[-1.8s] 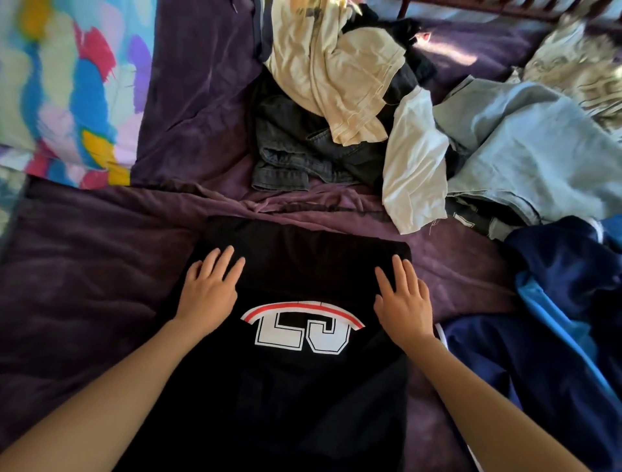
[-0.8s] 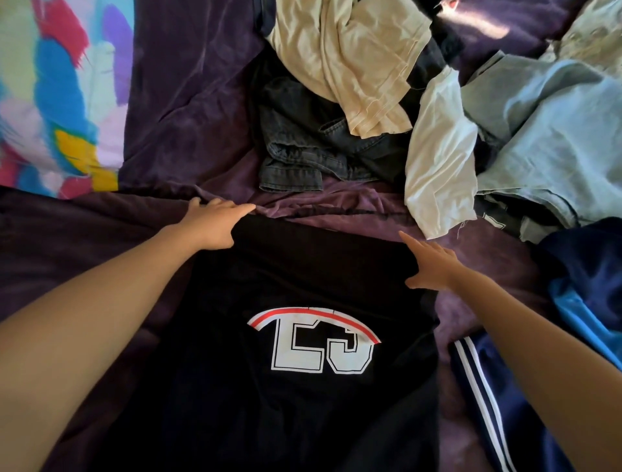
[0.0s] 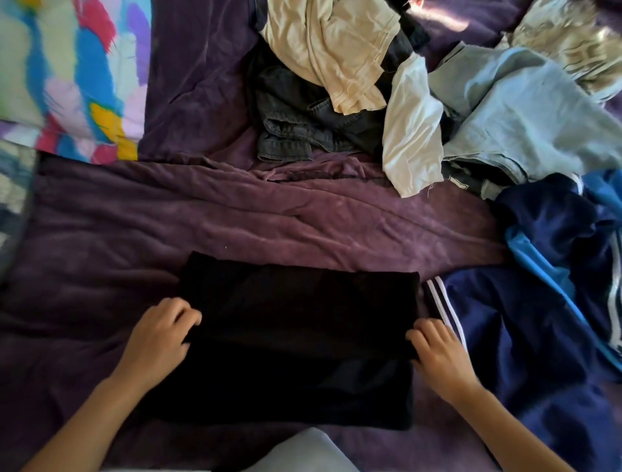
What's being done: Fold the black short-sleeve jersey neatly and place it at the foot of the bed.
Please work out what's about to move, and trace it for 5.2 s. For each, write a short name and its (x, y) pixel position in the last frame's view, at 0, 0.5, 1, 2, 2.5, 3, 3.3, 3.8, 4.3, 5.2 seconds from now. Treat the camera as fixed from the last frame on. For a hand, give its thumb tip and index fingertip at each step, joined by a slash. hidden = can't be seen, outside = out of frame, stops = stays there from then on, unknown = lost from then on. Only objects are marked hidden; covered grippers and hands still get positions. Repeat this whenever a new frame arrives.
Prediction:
black short-sleeve jersey: (292, 343) (292, 348) (290, 340) (284, 348) (290, 349) (283, 345) (268, 351) (214, 357) (220, 348) (206, 338)
left hand: (180, 354)/(195, 323) (165, 372)/(190, 347) (175, 283)/(186, 271) (217, 299)/(218, 257) (243, 296)/(244, 256) (265, 433)/(265, 381) (259, 436)/(252, 389) (113, 407)/(94, 383) (195, 340)/(166, 316) (168, 431)/(181, 358)
right hand: (412, 371)/(407, 336) (406, 403)/(392, 360) (426, 314)/(426, 296) (395, 316)/(397, 285) (398, 317)/(421, 302) (379, 342)/(417, 324) (342, 326)/(369, 279) (155, 372)/(162, 321) (245, 380)/(246, 338) (219, 442)/(216, 370)

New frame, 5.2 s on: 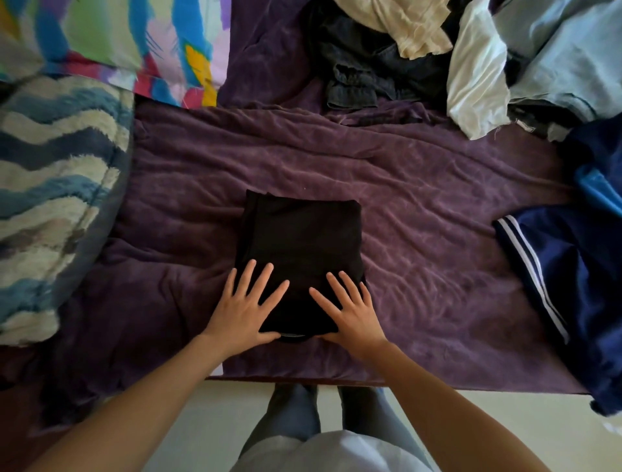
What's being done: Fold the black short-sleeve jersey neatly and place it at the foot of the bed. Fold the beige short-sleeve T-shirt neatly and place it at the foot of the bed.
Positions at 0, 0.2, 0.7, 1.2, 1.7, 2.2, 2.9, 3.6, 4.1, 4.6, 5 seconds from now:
black short-sleeve jersey: (301, 263) (300, 261) (302, 251) (318, 243) (605, 271) outside outside outside outside stops
left hand: (274, 343)/(283, 277) (279, 338)/(278, 280) (281, 322)/(283, 272) (266, 290)/(294, 262) (504, 241)/(546, 237) outside outside outside outside outside outside
right hand: (320, 352)/(313, 290) (328, 345)/(317, 286) (326, 298)/(311, 261) (368, 275)/(350, 265) outside outside outside outside outside outside outside

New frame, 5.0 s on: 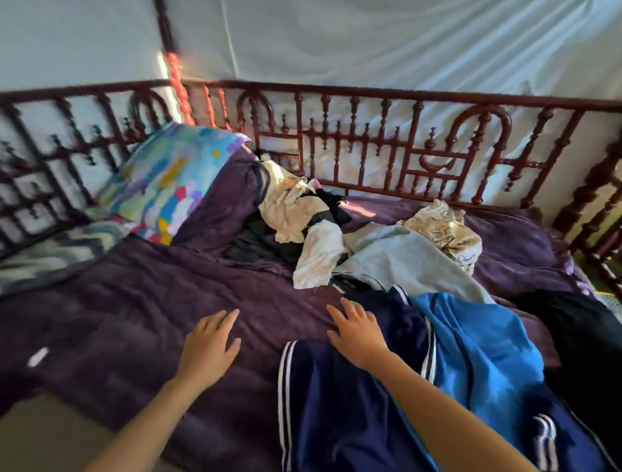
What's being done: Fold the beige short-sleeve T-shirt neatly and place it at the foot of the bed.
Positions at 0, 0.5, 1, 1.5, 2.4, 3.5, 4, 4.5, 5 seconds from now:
beige printed T-shirt with dark trim: (287, 204) (287, 204) (287, 204) (287, 204) (285, 209) (245, 230) (189, 271) (135, 312) (139, 324)
left hand: (240, 333)/(235, 302) (185, 281)/(181, 257) (181, 254)/(180, 240) (172, 214)/(176, 207) (238, 243)/(239, 242) (225, 254)/(220, 260) (128, 296)/(130, 299) (28, 369)/(15, 375) (105, 290)/(101, 298)
right hand: (327, 325)/(326, 297) (268, 278)/(270, 258) (251, 248)/(256, 233) (226, 228)/(234, 216) (275, 240)/(280, 230) (210, 268)/(207, 264) (144, 296)/(147, 301) (123, 300)/(132, 292) (141, 290)/(151, 283)

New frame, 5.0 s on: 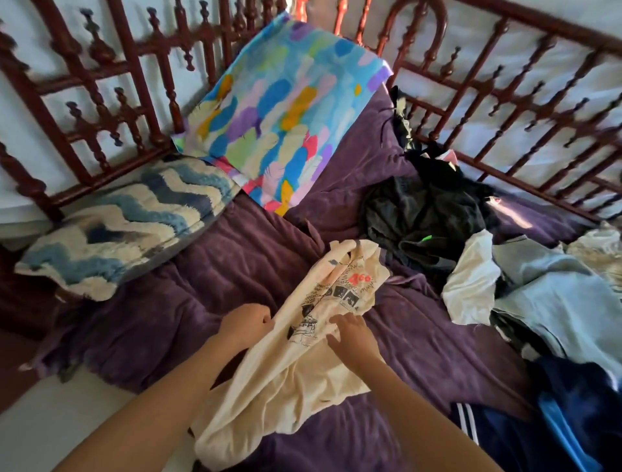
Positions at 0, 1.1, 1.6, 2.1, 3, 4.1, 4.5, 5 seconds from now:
beige printed T-shirt with dark trim: (296, 350) (319, 330) (324, 347) (326, 345) (315, 319) (452, 205) (393, 265) (319, 295)
left hand: (274, 314)/(267, 323) (294, 396)/(301, 376) (313, 360)/(318, 333) (317, 337)/(319, 334) (298, 257)/(312, 241) outside (366, 99)/(375, 83) (292, 256)/(286, 232)
right hand: (328, 329)/(329, 313) (342, 336)/(338, 305) (347, 314)/(341, 286) (335, 293)/(330, 282) (433, 286)/(439, 272) unknown

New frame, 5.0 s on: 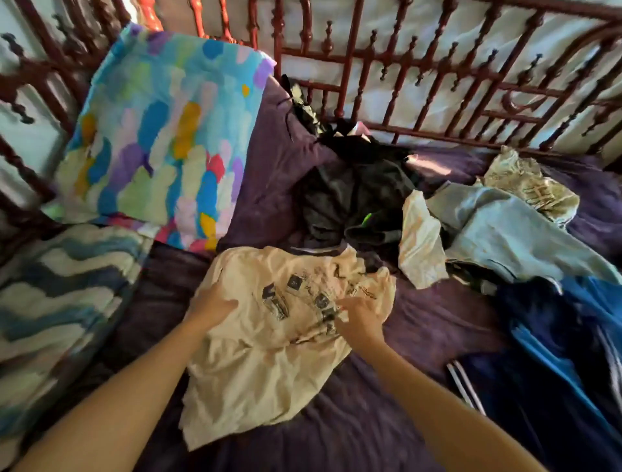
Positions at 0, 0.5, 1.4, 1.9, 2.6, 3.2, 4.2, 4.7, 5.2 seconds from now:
beige printed T-shirt with dark trim: (282, 331) (275, 328) (234, 322) (227, 361) (250, 343) (279, 340) (301, 339) (299, 334) (270, 352)
left hand: (237, 303)/(221, 277) (175, 355)/(162, 342) (62, 290)/(65, 276) (181, 347)/(174, 329) (342, 379)/(333, 357) (360, 376)/(348, 380) (319, 249)/(308, 239) (318, 232)/(316, 232) (276, 244)/(277, 237)
right hand: (336, 316)/(336, 296) (227, 468)/(212, 431) (271, 384)/(251, 368) (274, 424)/(273, 389) (396, 298)/(391, 300) (416, 290)/(423, 297) (398, 310)/(404, 310) (403, 309)/(402, 310) (397, 311)/(396, 317)

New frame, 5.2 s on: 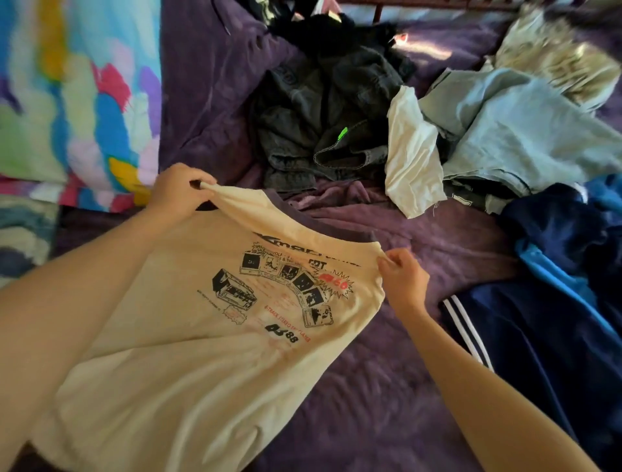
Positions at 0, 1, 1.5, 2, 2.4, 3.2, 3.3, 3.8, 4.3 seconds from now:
beige printed T-shirt with dark trim: (224, 326) (147, 364) (176, 353) (211, 326) (212, 283) (183, 315) (184, 321) (184, 319) (218, 332)
left hand: (210, 186)/(211, 176) (120, 233)/(135, 228) (169, 235)/(177, 226) (204, 191)/(207, 180) (179, 150)/(184, 144) (62, 255)/(73, 245) (58, 281)/(69, 272) (165, 376)/(172, 354) (188, 383)/(194, 363)
right hand: (382, 254)/(381, 261) (254, 409)/(259, 407) (322, 324)/(335, 334) (342, 302)/(354, 293) (394, 245)/(398, 236) (286, 427)/(313, 410) (277, 440)/(306, 420) (255, 395)/(301, 379) (357, 400)/(405, 381)

